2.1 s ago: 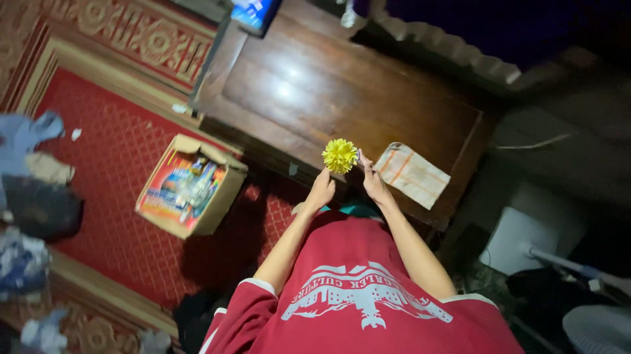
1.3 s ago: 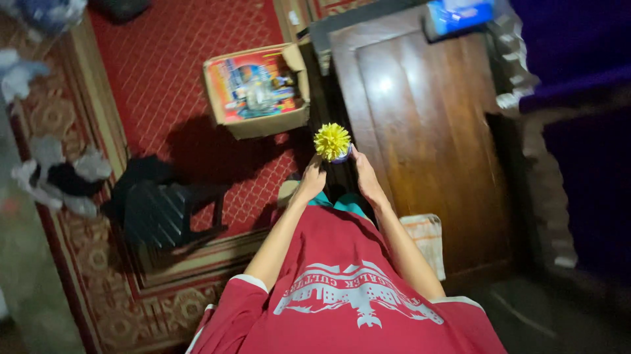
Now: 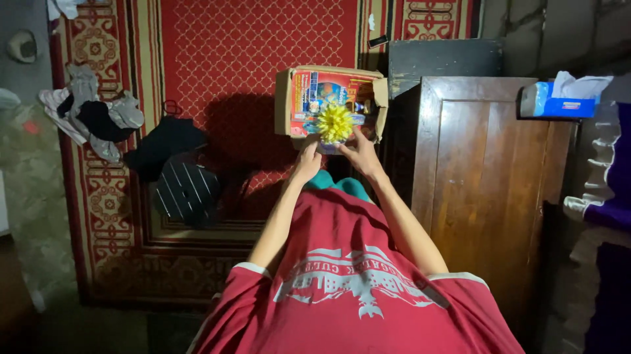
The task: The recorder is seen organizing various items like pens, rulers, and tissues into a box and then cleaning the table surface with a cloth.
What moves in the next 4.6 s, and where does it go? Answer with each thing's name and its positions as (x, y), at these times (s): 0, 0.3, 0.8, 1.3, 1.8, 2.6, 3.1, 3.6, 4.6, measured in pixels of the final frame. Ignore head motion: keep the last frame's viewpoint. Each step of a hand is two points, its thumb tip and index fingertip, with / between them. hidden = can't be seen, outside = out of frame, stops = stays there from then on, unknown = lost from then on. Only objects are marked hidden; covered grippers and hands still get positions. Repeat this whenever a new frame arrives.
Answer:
yellow flower in small vase: (334, 129) (335, 119) (346, 100) (351, 92) (344, 94) (363, 93) stops
blue tissue pack: (562, 101) (562, 101) (562, 101) (562, 101) (562, 101) (562, 101) (562, 101) (562, 101) (583, 105)
left hand: (318, 151)/(317, 139) (317, 141)/(323, 126) (317, 116)/(313, 102) (323, 105)/(319, 92) (316, 108)/(314, 94) (359, 103)/(361, 71) (444, 129)/(452, 99) (512, 104)/(517, 90) (535, 95)/(557, 88)
right hand: (337, 144)/(344, 127) (334, 135)/(343, 115) (337, 108)/(344, 108) (340, 93)/(350, 96) (333, 94)/(342, 102) (402, 114)/(411, 110) (470, 177)/(468, 174) (539, 149)/(533, 146) (569, 116)/(567, 119)

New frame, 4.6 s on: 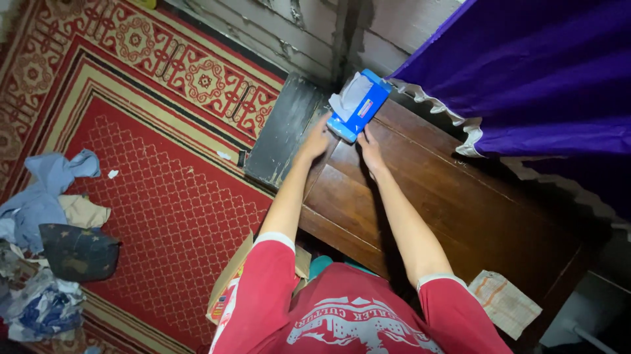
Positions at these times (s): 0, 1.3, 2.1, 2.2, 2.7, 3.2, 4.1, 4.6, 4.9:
blue tissue pack: (358, 105) (280, 262) outside outside outside stops
cardboard box: (237, 280) (237, 280) (237, 280) (237, 280) (248, 286) (262, 271) (254, 287) stops
left hand: (326, 134)/(330, 112) (286, 279)/(276, 265) (263, 340)/(258, 333) (264, 341)/(257, 333) (201, 335)/(197, 332) (205, 310)/(210, 303) (223, 341)/(235, 333) outside (231, 346)/(204, 344)
right hand: (358, 131)/(364, 122) (309, 270)/(306, 251) (256, 333)/(239, 327) (254, 331)/(239, 326) (234, 278)/(232, 269) (238, 245)/(234, 244) (230, 296)/(222, 287) (246, 275)/(254, 249) (263, 258)/(257, 267)

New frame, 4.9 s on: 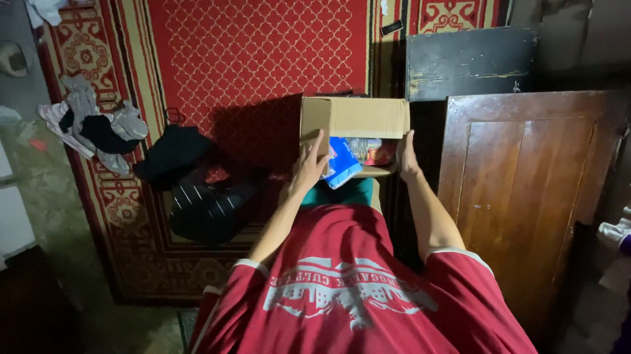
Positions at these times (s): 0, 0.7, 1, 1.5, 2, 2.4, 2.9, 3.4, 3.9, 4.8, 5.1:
blue tissue pack: (341, 161) (341, 161) (341, 161) (341, 161) (341, 161) (341, 161) (340, 144) (339, 151) stops
cardboard box: (355, 137) (355, 140) (353, 140) (350, 153) (354, 139) stops
left hand: (331, 156)/(319, 131) (336, 155)/(327, 131) (327, 156)/(313, 132) (319, 160)/(299, 158) (321, 155)/(309, 155) (321, 161)/(303, 141) (314, 165)/(305, 147) (301, 156)/(311, 153) (308, 159)/(305, 146) (315, 162)/(300, 143) (317, 160)/(309, 141)
right hand: (413, 131)/(392, 131) (403, 147)/(393, 152) (398, 139)/(381, 147) (403, 168)/(386, 192) (406, 169)/(397, 163) (372, 174)/(386, 154) (356, 139)/(370, 122) (368, 134)/(380, 131) (351, 162)/(367, 127) (358, 184)/(355, 142) (354, 191)/(354, 144)

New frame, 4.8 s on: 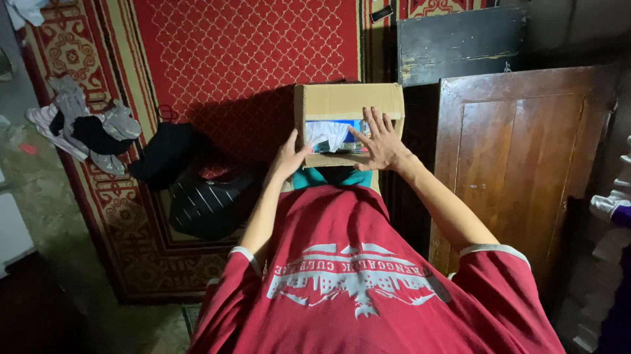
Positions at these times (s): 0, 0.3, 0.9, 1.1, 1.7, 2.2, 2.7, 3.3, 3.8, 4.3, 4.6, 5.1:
blue tissue pack: (333, 134) (333, 134) (333, 134) (333, 134) (333, 134) (333, 134) (326, 141) (332, 135) (382, 145) (351, 124) (343, 129) (350, 114)
left hand: (311, 147)/(294, 129) (312, 144)/(304, 127) (324, 164)/(299, 121) (324, 164)/(302, 128) (316, 160)/(298, 134) (313, 158)/(301, 136) (296, 153)/(284, 132) (311, 132)/(315, 112) (310, 112)/(310, 103) (308, 111)/(306, 103) (316, 131)/(306, 114) (324, 129)/(312, 105)
right hand: (355, 166)/(350, 124) (351, 174)/(349, 127) (351, 152)/(357, 118) (353, 161)/(360, 120) (361, 167)/(380, 135) (379, 140)/(399, 118) (347, 138)/(354, 116) (345, 133)/(364, 121) (412, 144)/(414, 136) (379, 120)/(379, 124) (383, 111)/(383, 110) (387, 155)/(388, 156)

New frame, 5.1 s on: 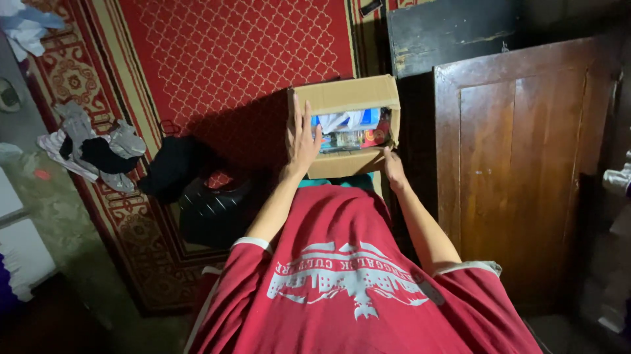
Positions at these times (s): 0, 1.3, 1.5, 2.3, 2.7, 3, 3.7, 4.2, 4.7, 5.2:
cardboard box: (345, 126) (345, 113) (346, 114) (341, 123) (346, 113) stops
white cloth with orange stripes: (481, 282) (481, 282) (481, 282) (481, 282) (481, 282) (481, 282) (481, 282) (481, 282) (478, 288) (539, 284)
left hand: (319, 126)/(305, 102) (314, 149)/(288, 120) (315, 150)/(288, 124) (298, 158)/(276, 136) (320, 167)/(307, 143) (373, 189)/(377, 164) (475, 230)/(505, 219) (484, 262)/(520, 266) (475, 298)/(498, 296) (545, 297)/(581, 291)
right hand: (388, 146)/(389, 147) (382, 108)/(392, 99) (356, 101)/(373, 68) (357, 131)/(371, 104) (390, 166)/(416, 146) (433, 202)/(468, 190) (485, 283)/(508, 292) (470, 303)/(485, 318) (465, 303)/(486, 309) (529, 298)/(546, 305)

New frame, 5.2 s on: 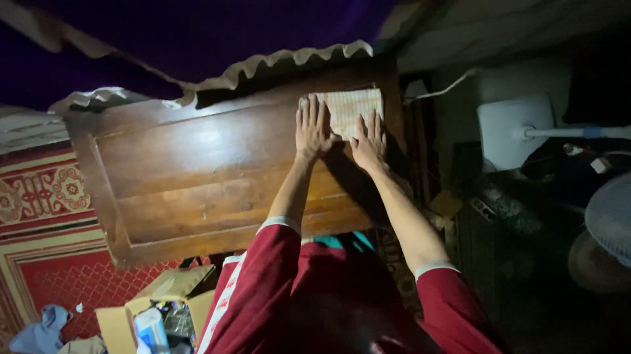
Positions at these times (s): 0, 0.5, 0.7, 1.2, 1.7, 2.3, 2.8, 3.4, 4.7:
white cloth with orange stripes: (343, 114) (334, 151) (324, 191) (314, 124) (285, 191) (304, 161) (224, 229) (144, 198) (109, 148)
left hand: (337, 133)/(321, 98) (319, 169)/(309, 145) (312, 210)/(301, 189) (297, 141)/(287, 114) (275, 209)/(259, 192) (285, 181)/(272, 157) (219, 254)/(192, 244) (130, 222)/(104, 214) (94, 171)/(65, 159)
right hand: (351, 138)/(361, 114) (342, 158)/(350, 135) (334, 202)/(339, 178) (320, 135)/(326, 108) (298, 200)/(294, 177) (309, 175)/(313, 144) (230, 237)/(214, 215) (142, 206)/(124, 183) (102, 160)/(89, 131)

